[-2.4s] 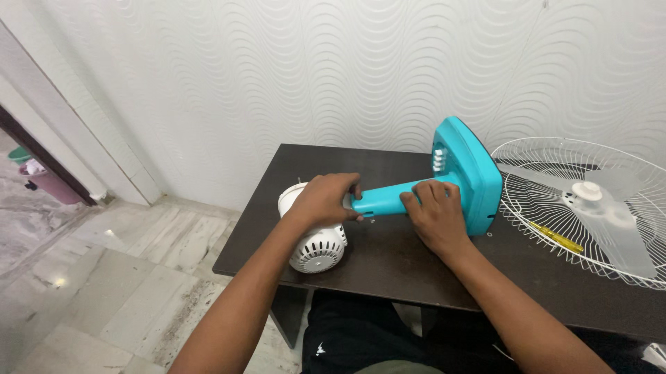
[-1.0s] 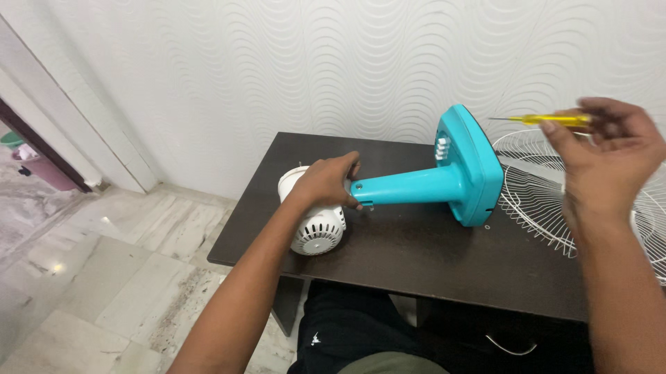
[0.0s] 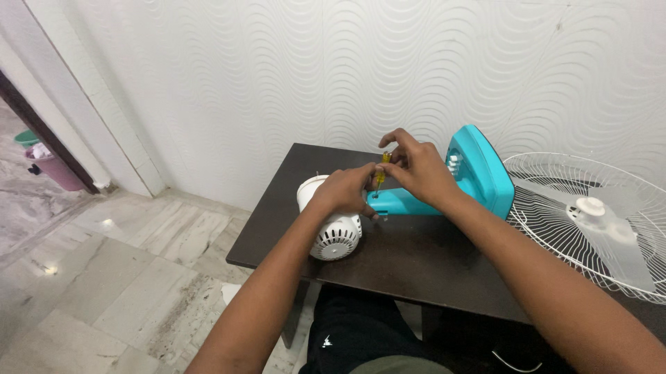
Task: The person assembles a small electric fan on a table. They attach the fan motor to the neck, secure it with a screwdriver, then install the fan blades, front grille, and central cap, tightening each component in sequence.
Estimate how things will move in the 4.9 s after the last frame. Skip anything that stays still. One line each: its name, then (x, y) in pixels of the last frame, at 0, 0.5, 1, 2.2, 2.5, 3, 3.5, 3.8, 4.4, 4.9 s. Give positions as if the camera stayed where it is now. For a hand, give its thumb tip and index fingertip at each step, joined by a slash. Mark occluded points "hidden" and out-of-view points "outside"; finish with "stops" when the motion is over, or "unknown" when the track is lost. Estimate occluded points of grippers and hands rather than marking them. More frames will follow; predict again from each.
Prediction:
left hand: (374, 223)/(376, 178) (388, 177)/(380, 163) (384, 174)/(389, 145) (385, 181)/(385, 150) (389, 186)/(388, 157) (383, 180)/(392, 165) (385, 175)/(388, 161) (386, 173)/(392, 162) (389, 191)/(387, 176) (385, 181)/(391, 154)
right hand: (380, 167)/(382, 150) (372, 159)/(389, 158) (388, 165)/(382, 157) (378, 163)/(381, 151) (380, 162)/(401, 162) (392, 162)/(387, 155) (382, 162)/(398, 155) (393, 162)/(392, 155) (376, 163)/(407, 165) (396, 163)/(385, 153)

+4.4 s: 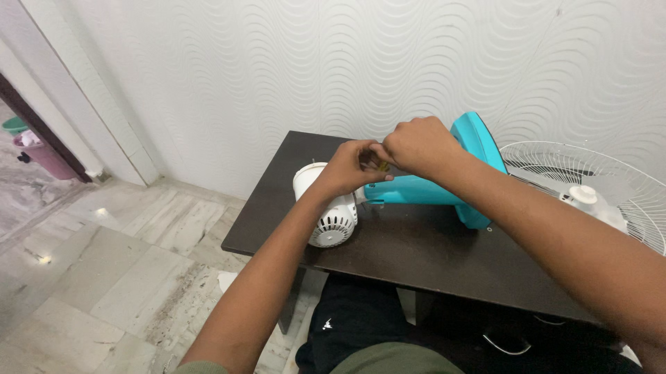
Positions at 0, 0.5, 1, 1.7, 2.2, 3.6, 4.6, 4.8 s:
left hand: (389, 181)/(387, 166) (385, 170)/(391, 143) (389, 183)/(388, 158) (356, 250)/(324, 179) (334, 236)/(327, 172) (372, 209)/(371, 179) stops
right hand: (376, 153)/(406, 155) (396, 152)/(385, 142) (383, 155)/(409, 159) (383, 159)/(386, 159) (382, 157)/(388, 157) (372, 146)/(398, 150) (372, 150)/(391, 154) (373, 152)/(380, 144)

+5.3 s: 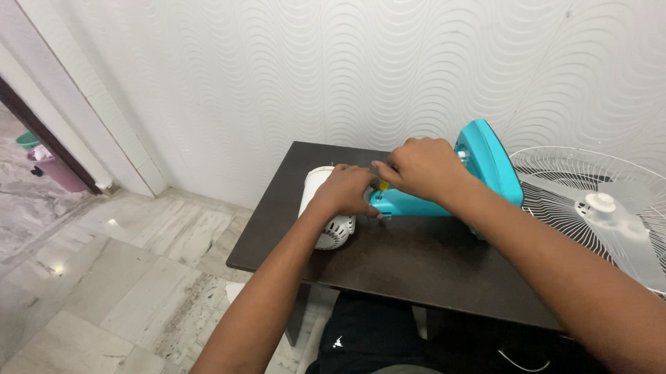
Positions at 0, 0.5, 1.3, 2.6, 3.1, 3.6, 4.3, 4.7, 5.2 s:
turquoise fan stand with white motor: (418, 206) (418, 204) (416, 212) (454, 190) (454, 190) (454, 190) (454, 190) (464, 191) (461, 193)
yellow screwdriver: (384, 184) (381, 175) (385, 182) (464, 243) (454, 254) (434, 263) (453, 255) (449, 233) (442, 238)
left hand: (378, 221)/(375, 192) (378, 222)/(373, 193) (379, 222)/(375, 192) (345, 334)/(326, 339) (326, 285)/(327, 293) (326, 295)/(318, 298) (364, 323)/(367, 303) (377, 205)/(389, 179) (385, 193)/(391, 187)
right hand: (379, 169)/(403, 174) (382, 171)/(379, 160) (384, 184)/(388, 169) (459, 252)/(454, 238) (456, 264)/(449, 251) (437, 273)/(429, 259) (445, 257)/(444, 259) (436, 234)/(437, 243) (427, 236)/(428, 244)

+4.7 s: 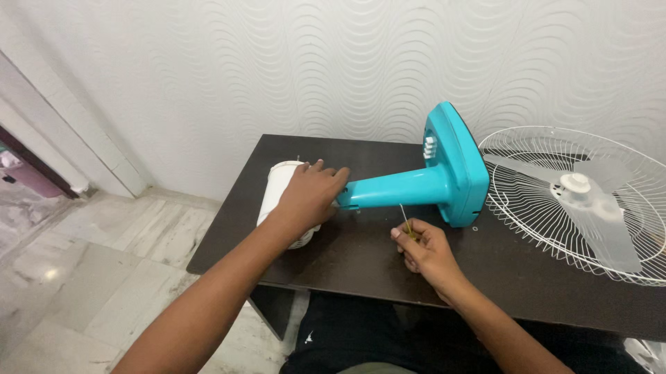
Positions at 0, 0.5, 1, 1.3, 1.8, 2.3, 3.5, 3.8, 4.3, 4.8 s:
turquoise fan stand with white motor: (392, 190) (392, 191) (385, 197) (384, 195) (376, 193) (381, 188) (384, 194) (385, 198) stops
yellow screwdriver: (408, 226) (401, 232) (379, 213) (377, 212) (389, 191) (389, 176) (385, 185) (386, 216) (397, 211) (408, 205)
left hand: (333, 202)/(342, 174) (340, 189)/(345, 182) (331, 240)/(335, 181) (305, 251)/(293, 193) (290, 231)/(280, 163) (296, 237)/(303, 170) (366, 189)/(354, 183) (358, 192)/(350, 179) (350, 225)/(345, 194) (348, 234)/(348, 198)
right hand: (394, 229)/(396, 238) (384, 233)/(387, 240) (394, 203)/(371, 178) (394, 199)/(373, 177) (402, 205)/(379, 173) (401, 201)/(389, 176) (399, 205)/(386, 180) (399, 205)/(380, 187) (391, 229)/(393, 184) (411, 223)/(397, 179)

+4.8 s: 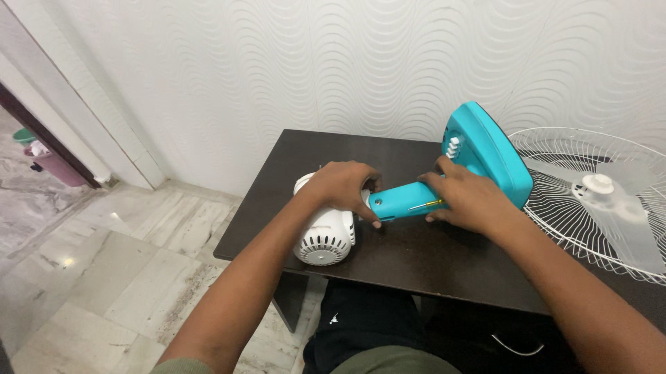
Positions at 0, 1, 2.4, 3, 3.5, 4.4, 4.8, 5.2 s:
yellow screwdriver: (431, 204) (397, 176) (377, 168) (381, 179) (384, 183) (381, 179) (381, 187) (387, 184)
left hand: (371, 229)/(371, 195) (374, 225)/(373, 192) (385, 176)/(385, 140) (385, 178)/(387, 147) (387, 189)/(389, 162) (382, 182)/(388, 143) (391, 203)/(400, 162) (389, 190)/(384, 177)
right hand: (433, 222)/(421, 178) (398, 179)/(396, 168) (381, 165)/(371, 152) (379, 169)/(378, 156) (373, 170)/(393, 162) (377, 175)/(381, 151) (374, 173)/(393, 164) (382, 171)/(389, 155)

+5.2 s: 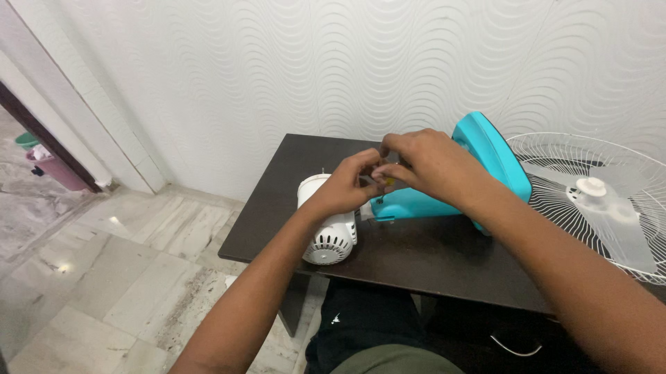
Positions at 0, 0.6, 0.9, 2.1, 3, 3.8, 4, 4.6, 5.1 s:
turquoise fan stand with white motor: (420, 205) (420, 205) (420, 205) (424, 202) (425, 179) (428, 182) stops
yellow screwdriver: (389, 182) (388, 188) (397, 173) hidden (498, 266) (528, 237) (553, 230) (615, 214) outside
translucent fan blade with white cap: (591, 192) (591, 192) (591, 192) (591, 192) (591, 192) (591, 192) (591, 192) (596, 199) (652, 170)
left hand: (391, 189)/(386, 176) (397, 203)/(401, 190) (392, 188)/(402, 175) (334, 199)/(312, 181) (341, 198)/(313, 164) stops
right hand: (385, 169)/(392, 155) (377, 169)/(408, 172) (385, 181)/(397, 167) (487, 212)/(506, 210) (468, 218)/(495, 196) (492, 242)/(508, 216) (562, 220)/(576, 202) (580, 228)/(626, 211) (628, 202)/outside

